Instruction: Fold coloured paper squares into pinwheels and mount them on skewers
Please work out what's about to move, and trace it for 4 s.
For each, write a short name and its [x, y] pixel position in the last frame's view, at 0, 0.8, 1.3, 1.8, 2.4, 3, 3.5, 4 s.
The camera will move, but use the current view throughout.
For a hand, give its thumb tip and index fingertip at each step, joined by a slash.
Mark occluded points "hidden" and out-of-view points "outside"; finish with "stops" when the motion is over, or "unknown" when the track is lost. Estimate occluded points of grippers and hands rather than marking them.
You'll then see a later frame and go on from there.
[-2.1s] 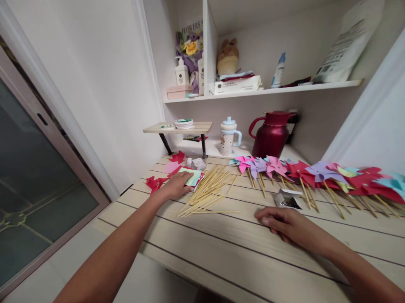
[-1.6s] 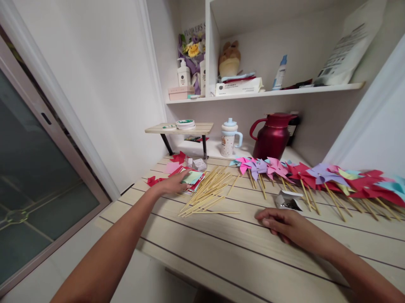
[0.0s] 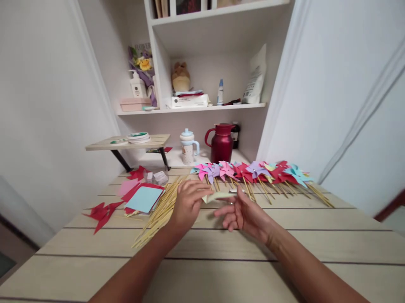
light green paper square (pinwheel): [218, 196] [224, 194] [215, 202] [212, 200] [210, 197] [202, 193] [201, 193] [206, 195]
left hand: [204, 196]/[216, 195] [200, 195]/[196, 183] [211, 201]/[218, 198] [207, 198]/[214, 196] [205, 197]/[214, 194] [197, 193]/[203, 186] [197, 192]/[208, 187] [200, 195]/[210, 189]
right hand: [235, 187]/[216, 202] [230, 193]/[228, 187] [223, 199]/[224, 201] [227, 194]/[224, 201] [223, 199]/[224, 204] [227, 198]/[226, 192] [216, 216]/[207, 205] [218, 211]/[212, 207]

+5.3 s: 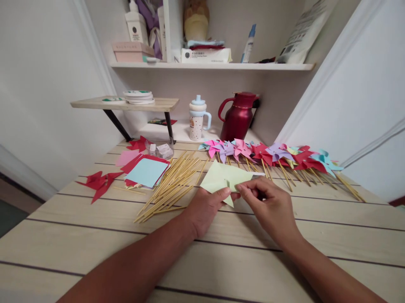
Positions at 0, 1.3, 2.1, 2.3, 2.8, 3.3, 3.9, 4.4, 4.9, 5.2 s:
light green paper square (pinwheel): [225, 181] [238, 185] [242, 204] [235, 188] [246, 185] [238, 190] stops
left hand: [235, 189]/[238, 179] [229, 196]/[230, 204] [223, 198]/[234, 197] [225, 189]/[228, 172] [239, 184]/[247, 192] [231, 186]/[227, 199] [234, 191]/[227, 200] [236, 189]/[232, 198] [232, 183]/[243, 198] [235, 188]/[239, 202]
right hand: [239, 187]/[237, 194] [250, 192]/[269, 149] [252, 194]/[242, 193] [246, 190]/[246, 190] [245, 188]/[242, 190] [244, 191]/[232, 180] [245, 182]/[230, 186] [240, 190]/[234, 191] stops

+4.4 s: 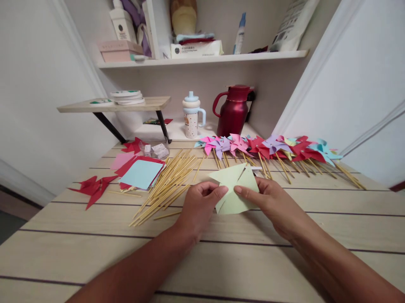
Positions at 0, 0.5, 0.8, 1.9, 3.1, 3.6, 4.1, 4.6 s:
light green paper square (pinwheel): [234, 189] [236, 187] [234, 188] [231, 190] [231, 191] [229, 190] [213, 178] [212, 176]
left hand: [230, 186]/[227, 195] [226, 180]/[238, 195] [229, 185]/[234, 199] [225, 184]/[227, 196] [229, 185]/[233, 195] [227, 189]/[226, 193] [211, 176]/[211, 181] [213, 179]/[214, 185]
right hand: [234, 187]/[229, 188] [236, 184]/[232, 184] [234, 186]/[231, 187] [231, 192]/[226, 190] [234, 190]/[231, 193] [234, 187]/[231, 188] [234, 191]/[232, 177] [228, 196]/[224, 198]

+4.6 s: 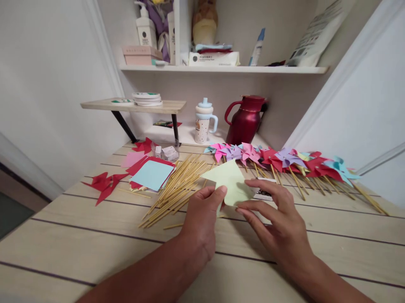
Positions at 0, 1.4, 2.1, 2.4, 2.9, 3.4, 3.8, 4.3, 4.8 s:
light green paper square (pinwheel): [228, 183] [238, 187] [239, 186] [240, 189] [254, 201] [259, 193] [252, 200] [242, 201] [228, 191]
left hand: [230, 186]/[230, 193] [242, 196]/[240, 206] [245, 194]/[241, 206] [236, 195]/[237, 199] [243, 202]/[251, 206] [248, 193]/[240, 186] [249, 200]/[244, 202] [240, 195]/[237, 198] [229, 186]/[227, 191]
right hand: [244, 206]/[241, 207] [249, 203]/[249, 209] [248, 204]/[250, 212] [261, 195]/[262, 183] [258, 204]/[253, 200] [259, 193]/[249, 187] [247, 202]/[243, 198] [260, 187]/[254, 180] [249, 203]/[246, 194]

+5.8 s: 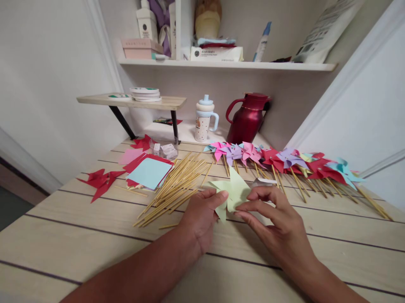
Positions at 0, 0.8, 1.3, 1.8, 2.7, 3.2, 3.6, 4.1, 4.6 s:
light green paper square (pinwheel): [232, 193] [233, 196] [234, 192] [238, 192] [237, 194] [245, 201] [257, 211] [263, 194] [258, 197]
left hand: [235, 192]/[232, 196] [238, 196]/[231, 201] [237, 193]/[236, 197] [236, 195]/[233, 202] [242, 198]/[241, 206] [240, 202]/[246, 206] [243, 206]/[256, 212] [253, 201]/[241, 191] [254, 204]/[248, 200]
right hand: [240, 210]/[239, 210] [242, 206]/[243, 212] [241, 206]/[243, 200] [244, 205]/[246, 210] [242, 204]/[246, 208] [256, 204]/[252, 189] [262, 208]/[251, 203] [262, 194]/[254, 190] [254, 200]/[255, 205]

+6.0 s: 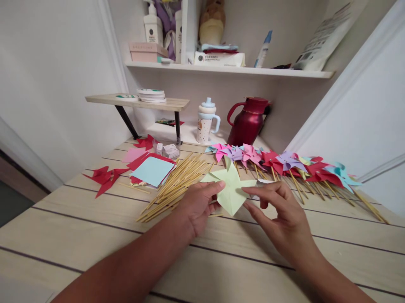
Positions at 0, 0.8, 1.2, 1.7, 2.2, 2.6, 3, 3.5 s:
light green paper square (pinwheel): [230, 188] [238, 191] [239, 192] [239, 192] [244, 196] stops
left hand: [227, 183]/[230, 185] [240, 193]/[236, 197] [242, 195]/[236, 199] [243, 196]/[238, 202] [241, 196]/[239, 201] stops
right hand: [250, 202]/[244, 190] [250, 201]/[250, 205] [250, 200]/[251, 206] [250, 202]/[251, 207] [265, 194]/[266, 172] [245, 214]/[246, 181] [244, 208]/[243, 201] [245, 203]/[240, 190]

